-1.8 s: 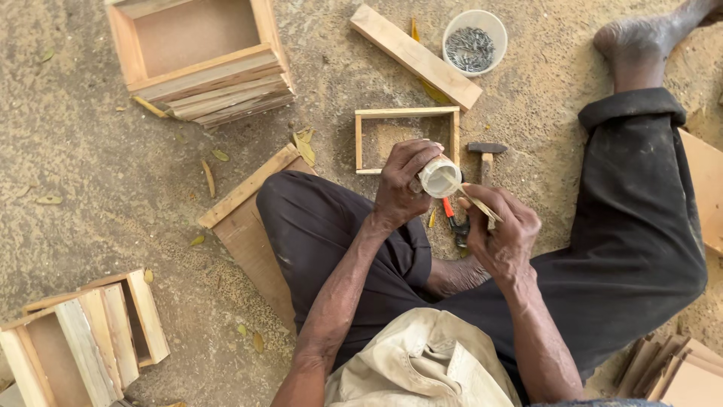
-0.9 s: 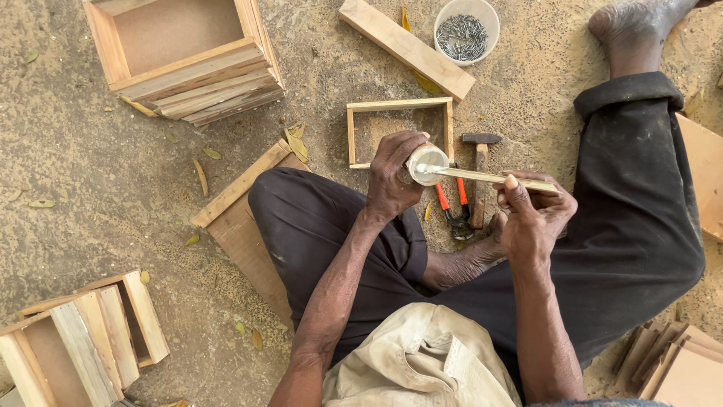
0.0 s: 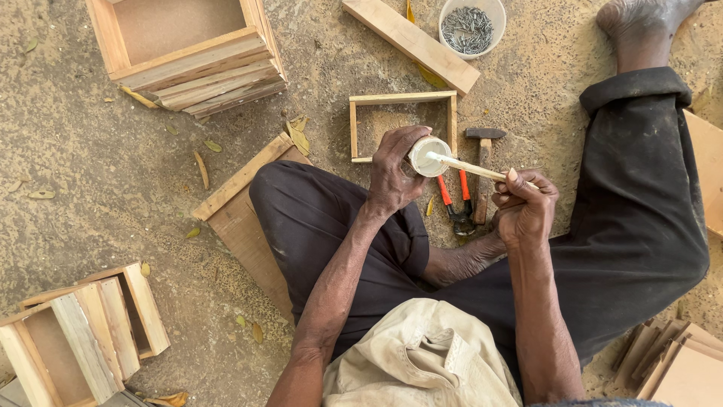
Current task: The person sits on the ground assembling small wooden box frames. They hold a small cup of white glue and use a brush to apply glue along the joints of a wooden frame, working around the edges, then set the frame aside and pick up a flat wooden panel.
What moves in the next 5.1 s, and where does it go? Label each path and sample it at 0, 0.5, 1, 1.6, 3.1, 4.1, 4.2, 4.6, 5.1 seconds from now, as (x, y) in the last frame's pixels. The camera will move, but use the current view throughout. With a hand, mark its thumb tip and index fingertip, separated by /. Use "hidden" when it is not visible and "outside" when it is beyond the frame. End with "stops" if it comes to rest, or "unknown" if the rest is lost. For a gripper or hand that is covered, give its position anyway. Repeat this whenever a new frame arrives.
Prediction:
small white glue cup: (429, 156) (428, 153) (426, 151) (407, 139) (406, 148) (408, 150) (408, 151) (405, 148) (402, 148)
thin wooden glue brush stick: (481, 171) (475, 168) (464, 166) (490, 127) (474, 140) (474, 141) (475, 141) (477, 136) (470, 146)
left hand: (440, 171)/(428, 133) (439, 171)/(427, 131) (437, 169)/(423, 129) (427, 156)/(404, 120) (424, 166)/(401, 129) (426, 168)/(404, 131) (426, 168)/(404, 132) (423, 166)/(401, 129) (421, 165)/(398, 129)
right hand: (513, 173)/(516, 179) (499, 173)/(508, 172) (483, 179)/(484, 171) (505, 142)/(507, 142) (496, 149)/(493, 144) (502, 142)/(498, 144) (504, 145)/(499, 146) (503, 140)/(500, 140) (499, 144)/(494, 143)

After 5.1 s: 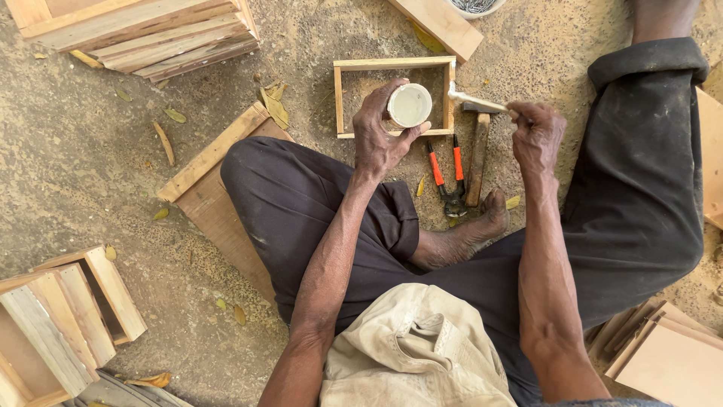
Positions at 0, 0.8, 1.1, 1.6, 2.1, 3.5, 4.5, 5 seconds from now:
small white glue cup: (409, 105) (408, 97) (410, 96) (392, 98) (367, 82) (367, 74) (374, 91) (376, 92)
thin wooden glue brush stick: (482, 103) (484, 119) (485, 105) (471, 118) (446, 107) (453, 104) (450, 71) (452, 63)
left hand: (429, 126)/(406, 81) (429, 117)/(404, 73) (430, 116)/(405, 72) (410, 117)/(391, 79) (391, 102)/(366, 59) (390, 93)/(365, 51) (396, 111)/(370, 68) (398, 111)/(372, 69)
right hand: (516, 101)/(509, 100) (510, 128)/(505, 126) (512, 119)/(507, 113) (502, 138)/(497, 124) (474, 119)/(468, 111) (476, 117)/(477, 106) (473, 74)/(472, 71) (472, 66)/(472, 59)

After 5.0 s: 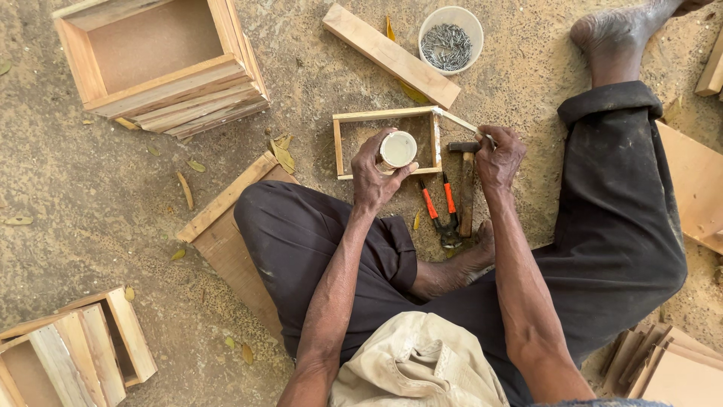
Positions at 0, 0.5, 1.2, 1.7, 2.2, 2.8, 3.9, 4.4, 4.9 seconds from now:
small white glue cup: (398, 148) (399, 149) (402, 145) (404, 139) (405, 138) (406, 140) (416, 161) (414, 155) (408, 150)
thin wooden glue brush stick: (462, 123) (461, 119) (470, 159) (474, 167) (477, 173) (477, 171) (435, 166) (444, 171) (451, 172)
left hand: (417, 164)/(394, 130) (420, 165)/(396, 129) (422, 160)/(398, 125) (424, 155)/(400, 119) (424, 155)/(401, 119) (426, 156)/(402, 121) (425, 166)/(413, 135) (425, 164)/(410, 131) (423, 163)/(403, 125)
right hand: (479, 125)/(479, 120) (482, 121)/(481, 117) (497, 161)/(492, 159) (500, 175)/(495, 170) (502, 183)/(498, 177) (503, 186)/(498, 179) (455, 182)/(446, 181) (479, 183)/(470, 182) (480, 184)/(479, 180)

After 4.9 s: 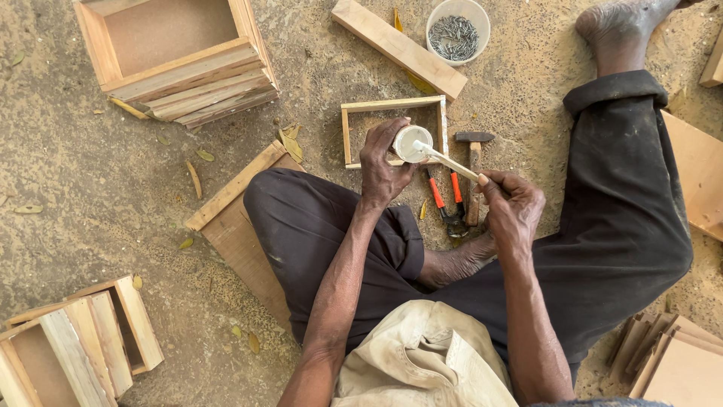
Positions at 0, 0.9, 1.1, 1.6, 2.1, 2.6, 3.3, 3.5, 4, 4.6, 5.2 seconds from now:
small white glue cup: (412, 144) (411, 140) (412, 141) (333, 118) (324, 120) (330, 122) (333, 123) stops
thin wooden glue brush stick: (454, 166) (450, 166) (452, 169) (455, 185) (409, 183) (393, 182) (387, 175) (385, 176) (383, 175) (384, 173) (410, 179)
left hand: (427, 158)/(408, 119) (428, 158)/(406, 121) (428, 157)/(407, 120) (362, 130)/(330, 99) (354, 130)/(314, 99) (362, 134)/(322, 102) stops
right hand: (483, 177)/(483, 174) (475, 181)/(462, 187) (474, 181)/(458, 188) (472, 209)/(467, 205) (431, 200)/(428, 190) (417, 197)/(413, 187) (414, 193)/(408, 182) (413, 193)/(406, 182) (410, 189)/(403, 182) (409, 187)/(407, 181) (432, 197)/(432, 186)

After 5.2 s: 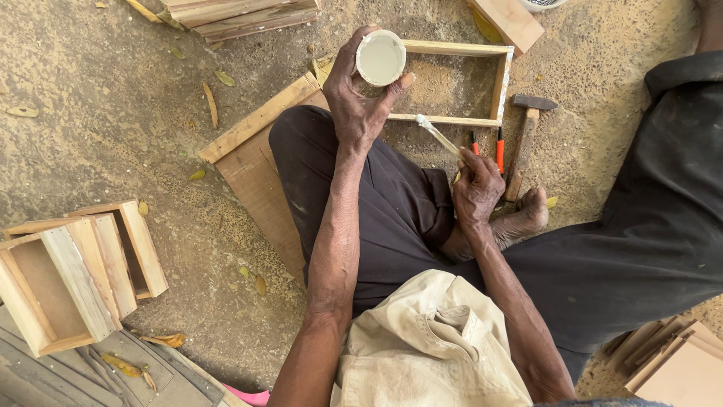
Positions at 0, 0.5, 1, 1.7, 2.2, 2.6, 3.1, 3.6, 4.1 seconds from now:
thin wooden glue brush stick: (442, 138) (436, 143) (450, 146) (425, 143) (460, 151) (453, 151) (468, 153) (444, 142) (475, 147)
right hand: (462, 161)/(464, 150) (455, 164)/(452, 153) (466, 171)/(462, 161) (441, 168)/(436, 158) (467, 178)/(467, 165) (460, 177)/(460, 164) (478, 183)/(478, 168) (455, 177)/(457, 161) (492, 189)/(490, 166)

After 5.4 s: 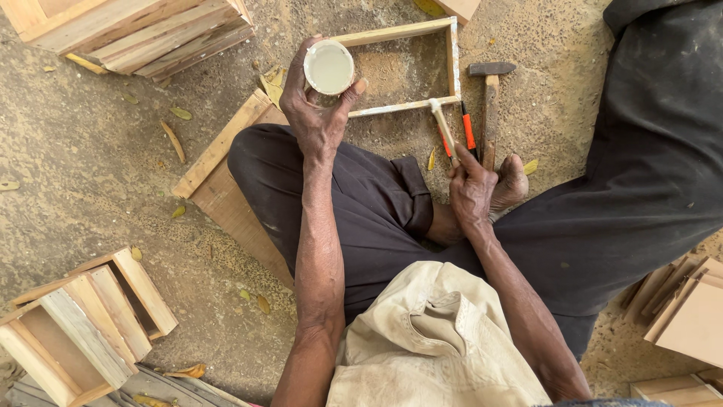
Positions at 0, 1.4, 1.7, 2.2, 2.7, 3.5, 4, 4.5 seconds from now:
small white glue cup: (329, 68) (350, 62) (353, 63) (360, 64) (398, 69) (421, 74) (422, 85) (404, 73)
thin wooden glue brush stick: (445, 132) (481, 101) (477, 62) (491, 43) (489, 78) (453, 97) (435, 92) (470, 90)
left hand: (365, 85)/(319, 42) (383, 77)/(339, 36) (386, 77)/(344, 36) (392, 79)/(350, 40) (416, 89)/(392, 38) (427, 86)/(415, 41) (424, 96)/(419, 49) (422, 87)/(395, 41)
right hand: (464, 163)/(457, 139) (493, 128)/(496, 111) (494, 85)/(491, 72) (501, 79)/(496, 58) (493, 123)/(507, 98) (487, 119)/(480, 109) (455, 113)/(448, 99) (503, 97)/(502, 91)

